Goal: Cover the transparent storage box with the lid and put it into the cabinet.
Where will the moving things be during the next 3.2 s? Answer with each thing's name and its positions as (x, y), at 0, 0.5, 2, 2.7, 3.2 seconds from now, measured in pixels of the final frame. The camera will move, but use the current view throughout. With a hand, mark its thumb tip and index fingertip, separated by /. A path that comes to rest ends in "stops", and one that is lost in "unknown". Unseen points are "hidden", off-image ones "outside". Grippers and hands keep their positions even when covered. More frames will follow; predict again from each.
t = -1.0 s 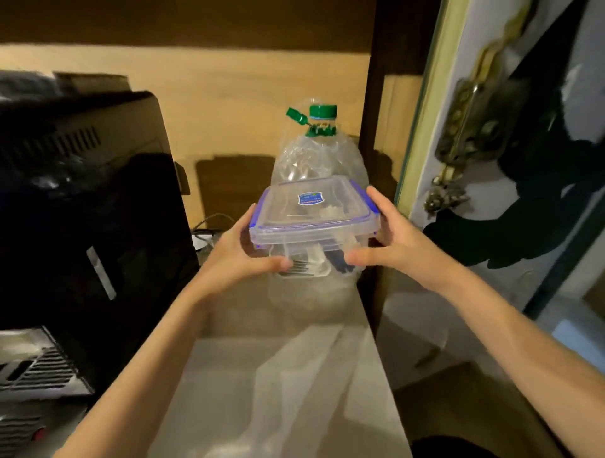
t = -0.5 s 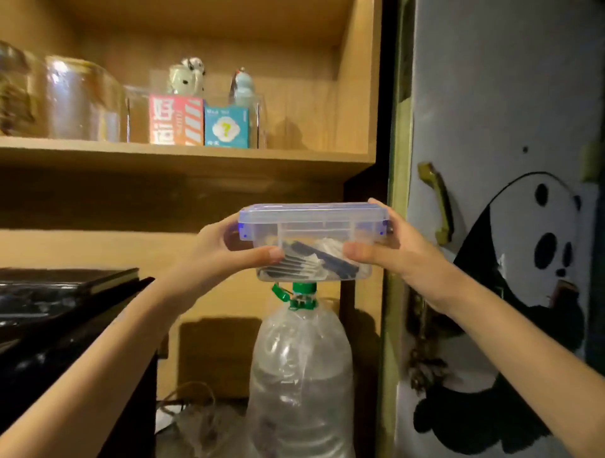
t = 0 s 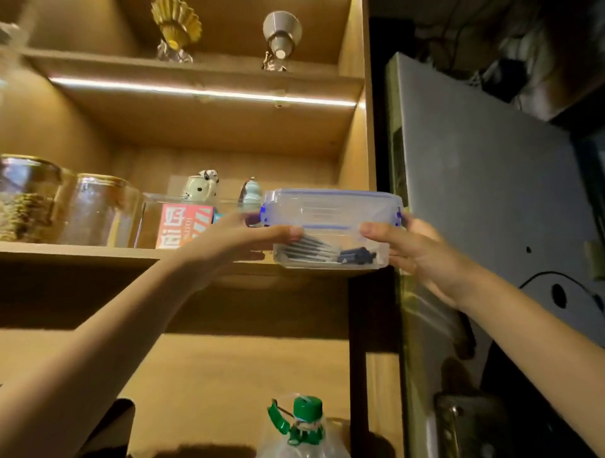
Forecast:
clear plastic storage box with blue-rimmed lid: (332, 228) (331, 214) (313, 240) stops
left hand: (300, 236)/(304, 230) (310, 220)/(302, 216) (294, 245)/(290, 256) (295, 255)/(298, 247) (291, 235)/(285, 246)
right hand: (359, 234)/(357, 204) (358, 213)/(352, 200) (334, 251)/(345, 233) (327, 262)/(345, 237) (330, 242)/(337, 229)

